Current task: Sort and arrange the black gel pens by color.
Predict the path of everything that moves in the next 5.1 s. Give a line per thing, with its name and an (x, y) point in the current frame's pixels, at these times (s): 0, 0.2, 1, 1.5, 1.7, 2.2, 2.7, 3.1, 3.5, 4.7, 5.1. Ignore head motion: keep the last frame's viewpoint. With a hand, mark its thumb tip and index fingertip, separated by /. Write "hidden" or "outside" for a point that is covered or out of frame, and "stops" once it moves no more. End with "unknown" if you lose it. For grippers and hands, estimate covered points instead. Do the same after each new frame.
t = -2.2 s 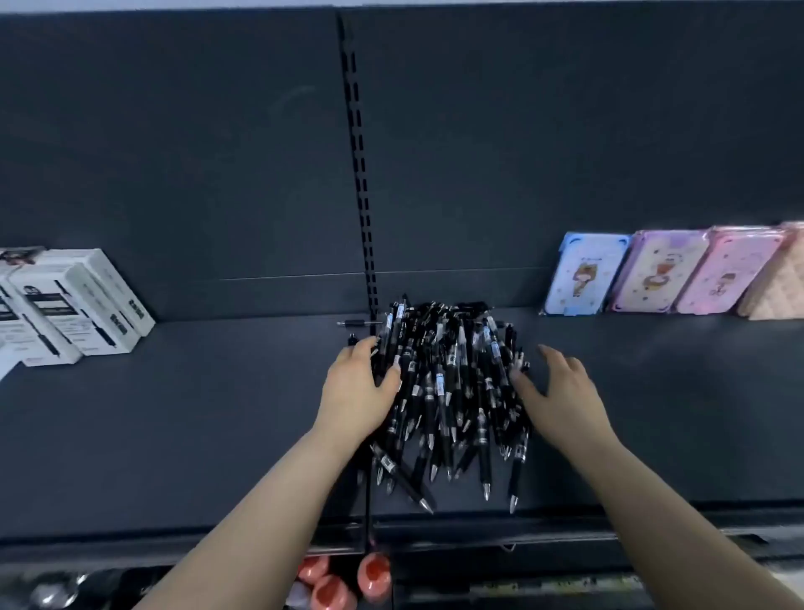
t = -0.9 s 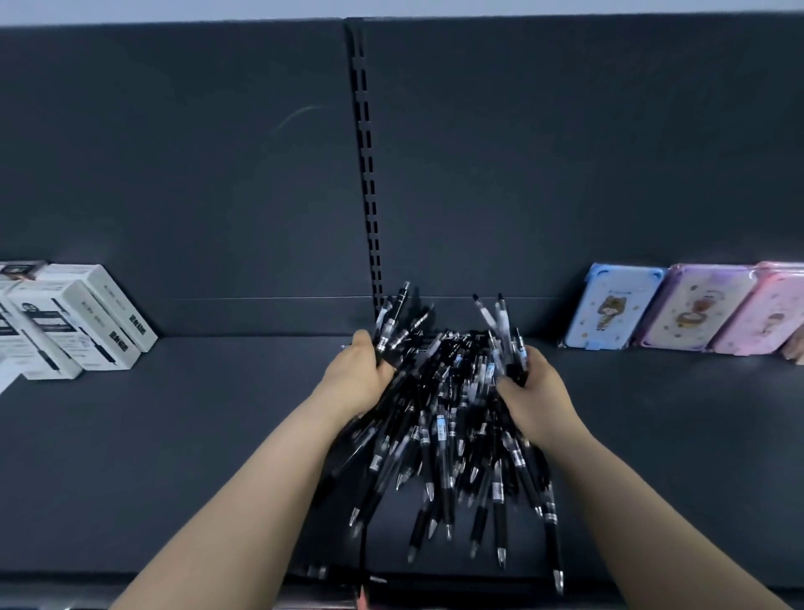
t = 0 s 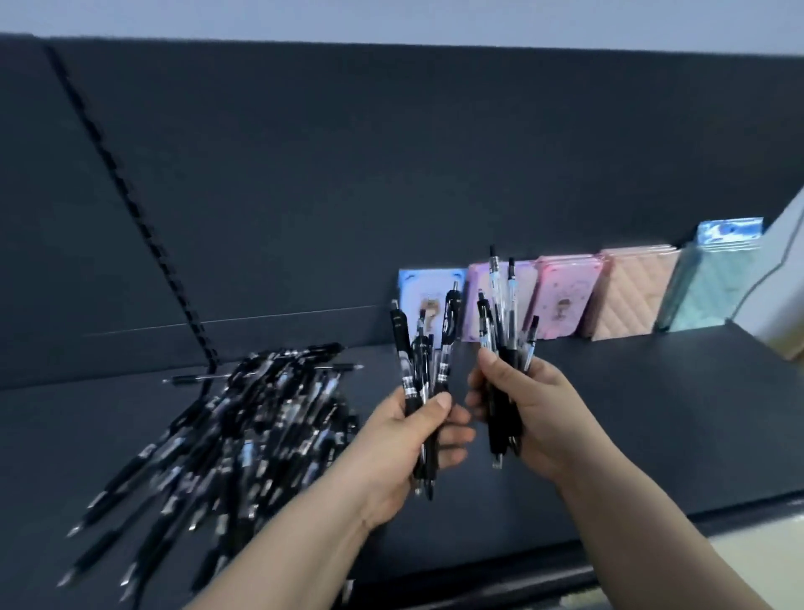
bunch of black gel pens: (425, 384) (548, 390) (594, 400) (524, 418) (520, 423) (543, 393) (577, 372) (531, 371) (603, 360) (604, 370) (572, 375)
bunch of black gel pens: (502, 362) (629, 365) (637, 368) (582, 398) (585, 405) (615, 388) (637, 391) (653, 386) (688, 390) (705, 402) (653, 401)
clear-barrel gel pen: hidden hidden hidden (618, 428) (622, 430) (664, 424) stops
black retractable gel pen: hidden hidden hidden hidden hidden hidden hidden hidden (689, 417) (769, 395) (769, 395)
left hand: (448, 396)/(456, 400) (575, 400)/(579, 403) (629, 409)/(622, 417) (546, 416)/(548, 422) (542, 417)/(541, 421) (567, 383)/(563, 401) (604, 367)/(601, 371) (555, 370)/(548, 372) (637, 358)/(628, 362) (635, 363)/(631, 366) (605, 371)/(599, 371)
right hand: (479, 356)/(476, 379) (600, 353)/(604, 374) (610, 363)/(620, 372) (573, 404)/(578, 408) (575, 409)/(588, 420) (593, 387)/(616, 402) (616, 394)/(636, 405) (633, 388)/(622, 392) (656, 398)/(685, 407) (670, 372)/(642, 390) (618, 400)/(599, 409)

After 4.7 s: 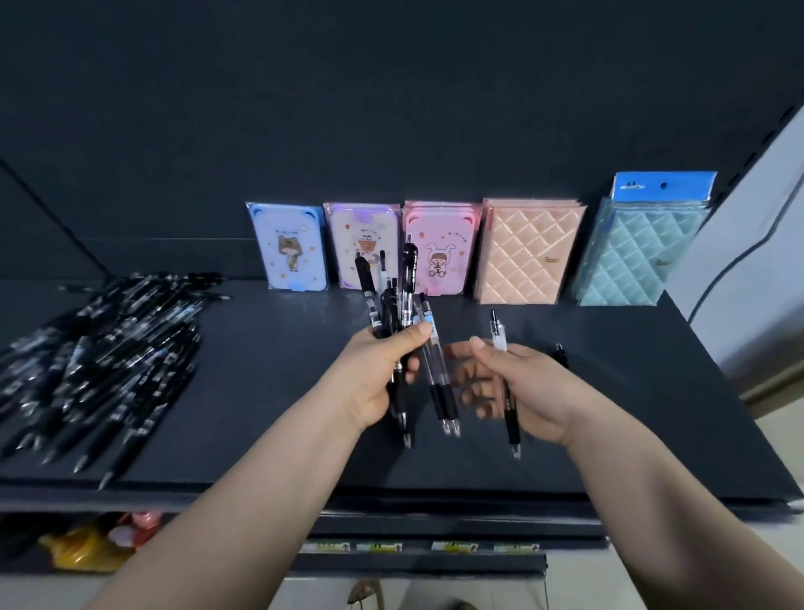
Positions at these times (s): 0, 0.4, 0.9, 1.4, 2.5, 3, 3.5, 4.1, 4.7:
bunch of black gel pens: (393, 330) (360, 330) (354, 343) (332, 363) (486, 375) (466, 392) (327, 384) (398, 385) (618, 404)
bunch of black gel pens: (505, 381) (455, 371) (445, 382) (416, 398) (403, 380) (403, 380) (403, 380) hidden hidden
black retractable gel pen: hidden hidden hidden hidden (595, 407) hidden hidden (584, 392) (584, 392)
pair of clear-barrel gel pens: hidden hidden hidden hidden (510, 348) (499, 369) (435, 374) (423, 370) (412, 367)
left hand: (433, 327)/(426, 330) (398, 331)/(394, 330) (383, 355)/(378, 363) (354, 355)/(353, 359) (515, 361)/(528, 360) (502, 379)/(522, 380) (351, 358)/(368, 361) (417, 382)/(438, 394) (510, 379)/(500, 343)
right hand: (465, 342)/(441, 357) (400, 362)/(395, 370) (404, 368)/(412, 372) (415, 368)/(417, 373) (579, 390)/(596, 399) (495, 343)/(492, 353) (425, 334)/(435, 342) (399, 355)/(405, 366) (606, 380)/(626, 389)

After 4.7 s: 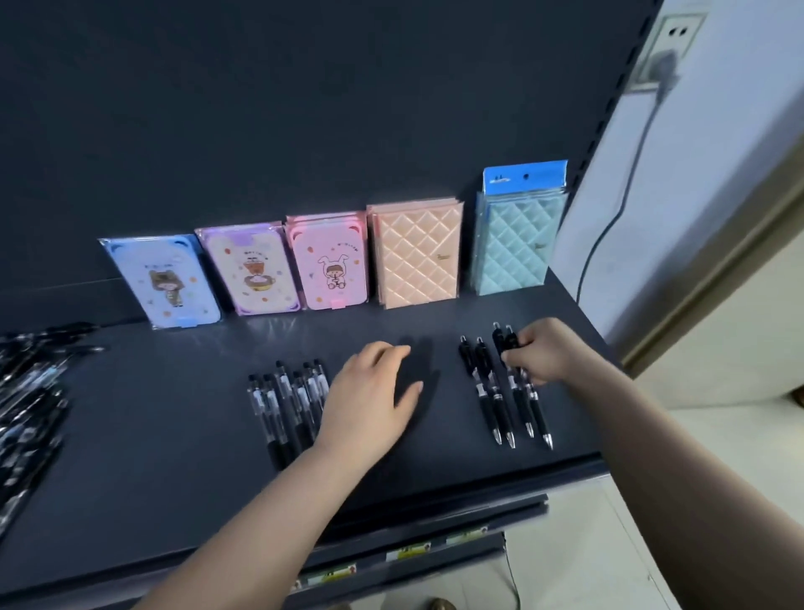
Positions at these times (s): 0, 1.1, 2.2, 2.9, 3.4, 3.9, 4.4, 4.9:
bunch of black gel pens: hidden hidden outside outside (104, 444) (186, 356) (222, 336) (306, 386)
bunch of black gel pens: hidden hidden (16, 447) outside (240, 331) (266, 378) (296, 364) (362, 353)
left hand: (418, 381)/(405, 346) outside outside outside (163, 403)/(173, 398) (180, 303)/(172, 300) (219, 289)/(224, 273) (320, 344)/(346, 338)
right hand: (509, 362)/(525, 368) outside outside/(31, 363) outside (199, 274)/(179, 288) (213, 368)/(221, 356) (249, 358)/(255, 316) (316, 326)/(322, 322)

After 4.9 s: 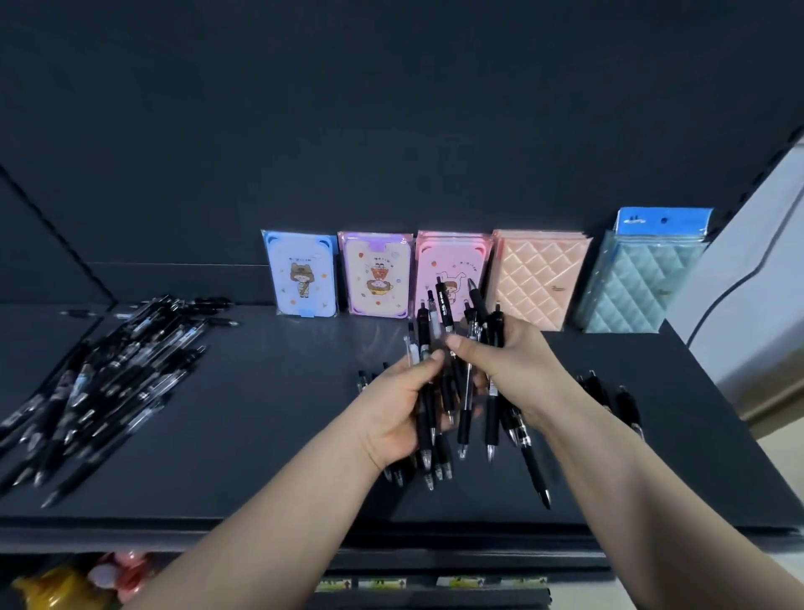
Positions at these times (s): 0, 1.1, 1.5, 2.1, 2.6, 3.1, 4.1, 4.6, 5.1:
bunch of black gel pens: (428, 392) (371, 385) (354, 405) (421, 426) (515, 432) (556, 435) (361, 403) (361, 383) (346, 370)
bunch of black gel pens: (490, 371) (505, 380) (485, 407) (514, 387) (673, 422) (673, 431) (464, 383) (464, 387) (465, 403)
clear-barrel gel pen: hidden (469, 410) (451, 417) (444, 406) (438, 397) (438, 397) hidden hidden hidden
left hand: (449, 355)/(471, 353) (396, 360)/(406, 352) (379, 390)/(390, 377) (451, 411)/(468, 407) (545, 427)/(556, 417) (598, 429)/(607, 426) (376, 382)/(382, 383) (382, 379)/(367, 392) (368, 378)/(357, 386)
right hand: (448, 337)/(454, 334) (457, 363)/(472, 359) (453, 403)/(457, 391) (466, 359)/(476, 358) (627, 402)/(644, 413) (617, 385)/(623, 391) (415, 367)/(427, 367) (428, 377)/(449, 378) (428, 391)/(440, 392)

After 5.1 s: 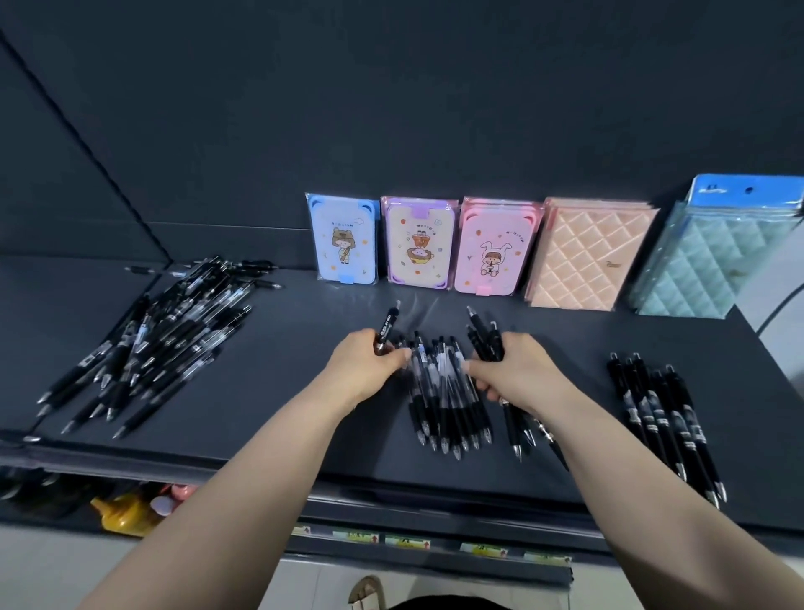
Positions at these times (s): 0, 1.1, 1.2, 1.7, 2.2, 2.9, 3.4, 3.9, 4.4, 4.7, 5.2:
bunch of black gel pens: (383, 337) (698, 424) (702, 424) (678, 379) (673, 372) (614, 288) (677, 351) (704, 373) (598, 373) (602, 397) (606, 398)
bunch of black gel pens: (502, 377) (736, 378) (729, 372) (741, 385) (704, 368) (746, 397) (783, 391) (792, 380) (742, 407) (738, 431) hidden
left hand: (404, 346)/(394, 353) (716, 383)/(706, 421) (725, 405)/(728, 426) (683, 384)/(711, 399) (691, 378)/(699, 389) (631, 290)/(641, 298) (691, 357)/(690, 367) (719, 388)/(724, 417) (593, 382)/(571, 389) (605, 397)/(575, 404) (554, 355)/(547, 306)
right hand: (465, 362)/(477, 364) (713, 325)/(693, 321) (701, 322)/(684, 311) (699, 343)/(670, 335) (674, 323)/(639, 341) (677, 352)/(688, 350) (715, 336)/(714, 339) (716, 336)/(729, 346) (687, 370)/(709, 380) (719, 402)/(726, 409) (639, 370)/(659, 322)

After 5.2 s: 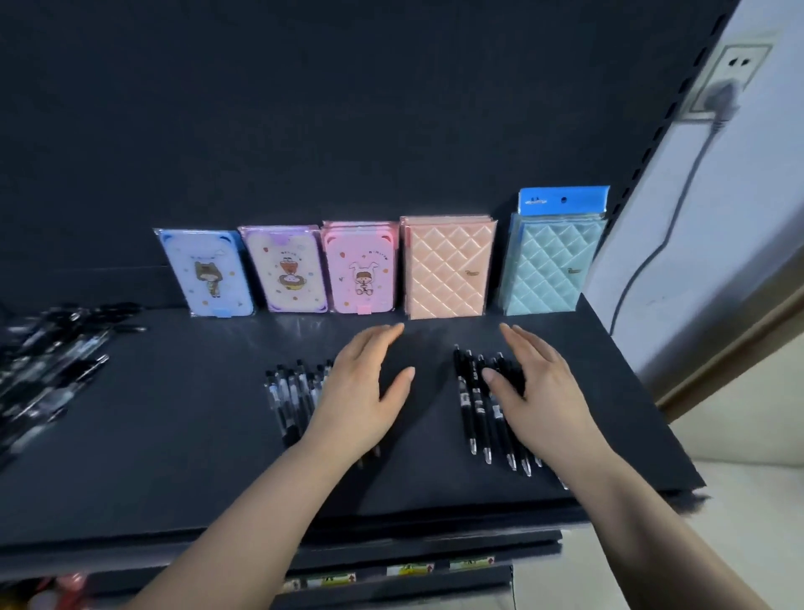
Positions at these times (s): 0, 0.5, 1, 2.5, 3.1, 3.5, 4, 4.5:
bunch of black gel pens: hidden hidden hidden outside (251, 342) (270, 343) (255, 356) (278, 356)
bunch of black gel pens: hidden hidden hidden (79, 329) (307, 318) (317, 318) (306, 318) (322, 307)
left hand: (411, 366)/(402, 320) (16, 376)/(4, 332) outside (30, 351)/(43, 364) (270, 344)/(295, 338) (304, 352)/(317, 338) (289, 360)/(308, 350) (311, 365)/(319, 349)
right hand: (487, 370)/(503, 323) (115, 376)/(140, 316) outside/(77, 354) (63, 334)/(49, 342) (283, 329)/(268, 317) (295, 325)/(281, 318) (289, 317)/(269, 322) (296, 314)/(287, 305)

